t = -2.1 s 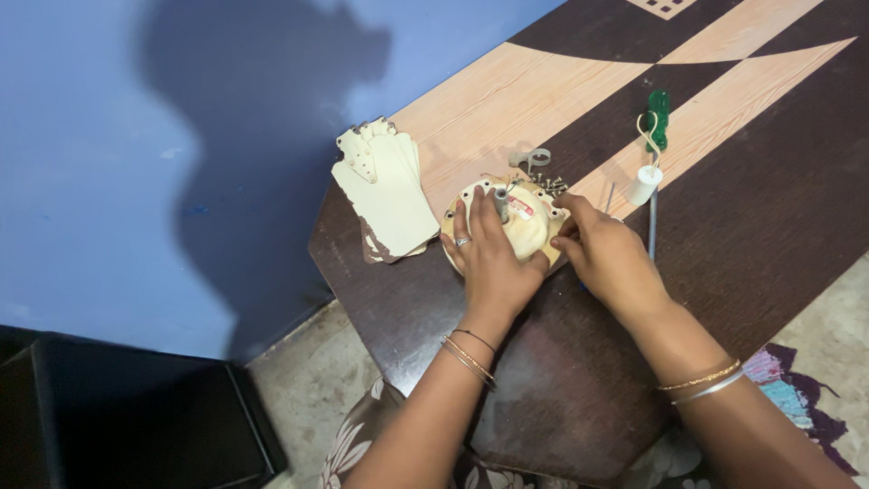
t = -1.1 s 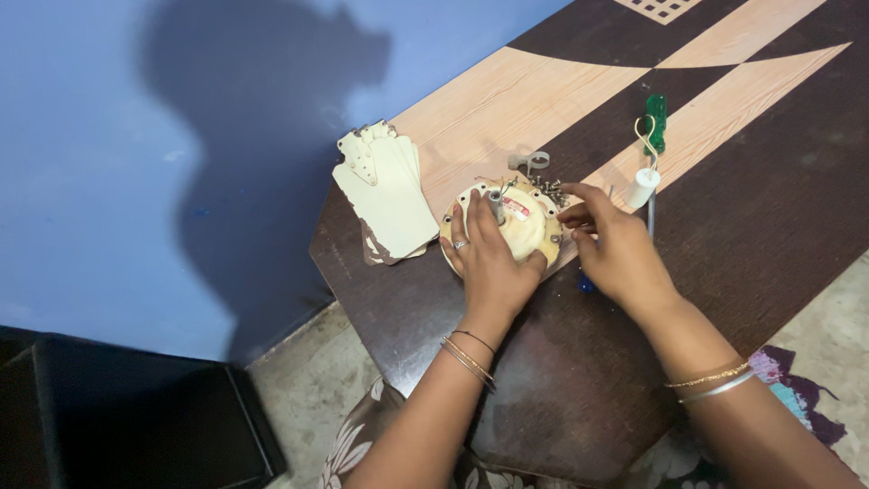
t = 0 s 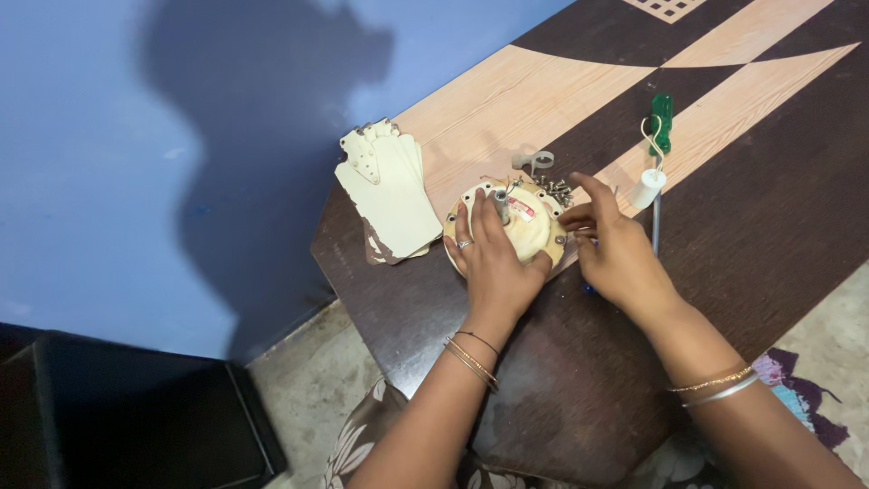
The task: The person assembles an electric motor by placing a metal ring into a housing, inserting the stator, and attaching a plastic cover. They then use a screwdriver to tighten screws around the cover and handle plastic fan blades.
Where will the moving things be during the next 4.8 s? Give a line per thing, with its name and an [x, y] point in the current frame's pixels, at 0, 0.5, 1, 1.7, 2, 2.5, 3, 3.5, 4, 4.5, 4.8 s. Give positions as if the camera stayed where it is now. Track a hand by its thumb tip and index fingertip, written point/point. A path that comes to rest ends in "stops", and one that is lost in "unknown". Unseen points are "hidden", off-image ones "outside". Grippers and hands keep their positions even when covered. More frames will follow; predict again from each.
left hand: [544, 260]/[489, 194] [544, 260]/[489, 197] [545, 261]/[488, 197] [456, 217]/[446, 205] [456, 215]/[454, 209] [460, 215]/[453, 211] [465, 216]/[454, 210] [450, 229]/[442, 211] [449, 233]/[441, 213] stops
right hand: [571, 238]/[573, 176] [565, 239]/[569, 175] [569, 236]/[570, 178] [554, 244]/[563, 193] [565, 236]/[562, 182] [572, 235]/[565, 177] [561, 240]/[560, 182] [562, 237]/[562, 185] [560, 240]/[565, 192] [603, 216]/[604, 194] [611, 222]/[602, 214]

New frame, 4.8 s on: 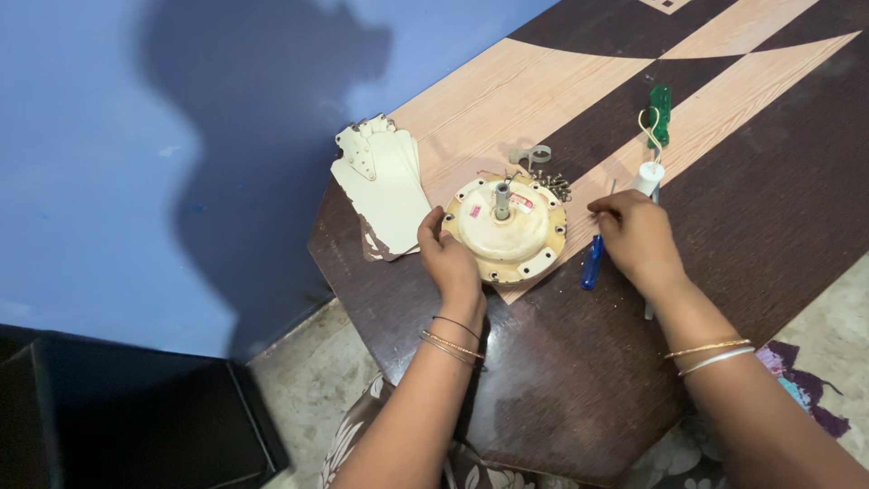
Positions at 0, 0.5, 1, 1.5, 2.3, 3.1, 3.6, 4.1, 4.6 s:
round cream fan motor housing: [505, 230] [509, 231] [520, 212] [527, 251] [526, 259] stops
cream fan blade with bracket: [383, 196] [383, 196] [383, 196] [383, 196] [373, 194] [355, 192] [359, 191] stops
left hand: [444, 233]/[438, 210] [448, 225]/[466, 226] [447, 218]/[451, 201] [466, 238]/[461, 241] [408, 209]/[408, 210] [367, 212]/[361, 212] [359, 213]/[355, 219] [355, 211]/[351, 218] [364, 213]/[366, 216]
right hand: [605, 216]/[596, 208] [564, 217]/[564, 220] [572, 228]/[582, 208] [579, 227]/[583, 218] [538, 183]/[533, 160] [393, 226]/[417, 191] [396, 217]/[417, 185] [373, 216]/[403, 171] [362, 221]/[396, 175]

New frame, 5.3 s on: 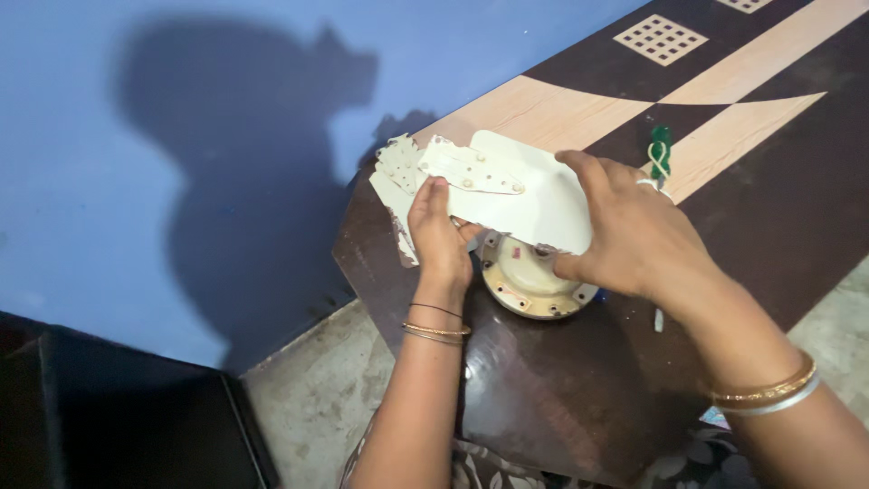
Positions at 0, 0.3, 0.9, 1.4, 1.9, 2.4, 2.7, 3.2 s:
cream fan blade with bracket: [536, 197] [610, 214] [657, 228] [644, 253] [621, 263] [628, 253] [627, 224] [642, 215]
left hand: [439, 178]/[453, 169] [510, 193]/[522, 181] [522, 194]/[522, 180] [546, 182]/[533, 153] [552, 180]/[539, 165] [549, 181]/[547, 158] [537, 187]/[539, 157] [545, 189]/[537, 167]
right hand: [553, 267]/[569, 151] [583, 270]/[604, 166] [638, 288]/[638, 195] [696, 238]/[608, 241] [649, 268]/[610, 254] [638, 287]/[602, 231] [615, 289]/[622, 196] [619, 280]/[635, 191]

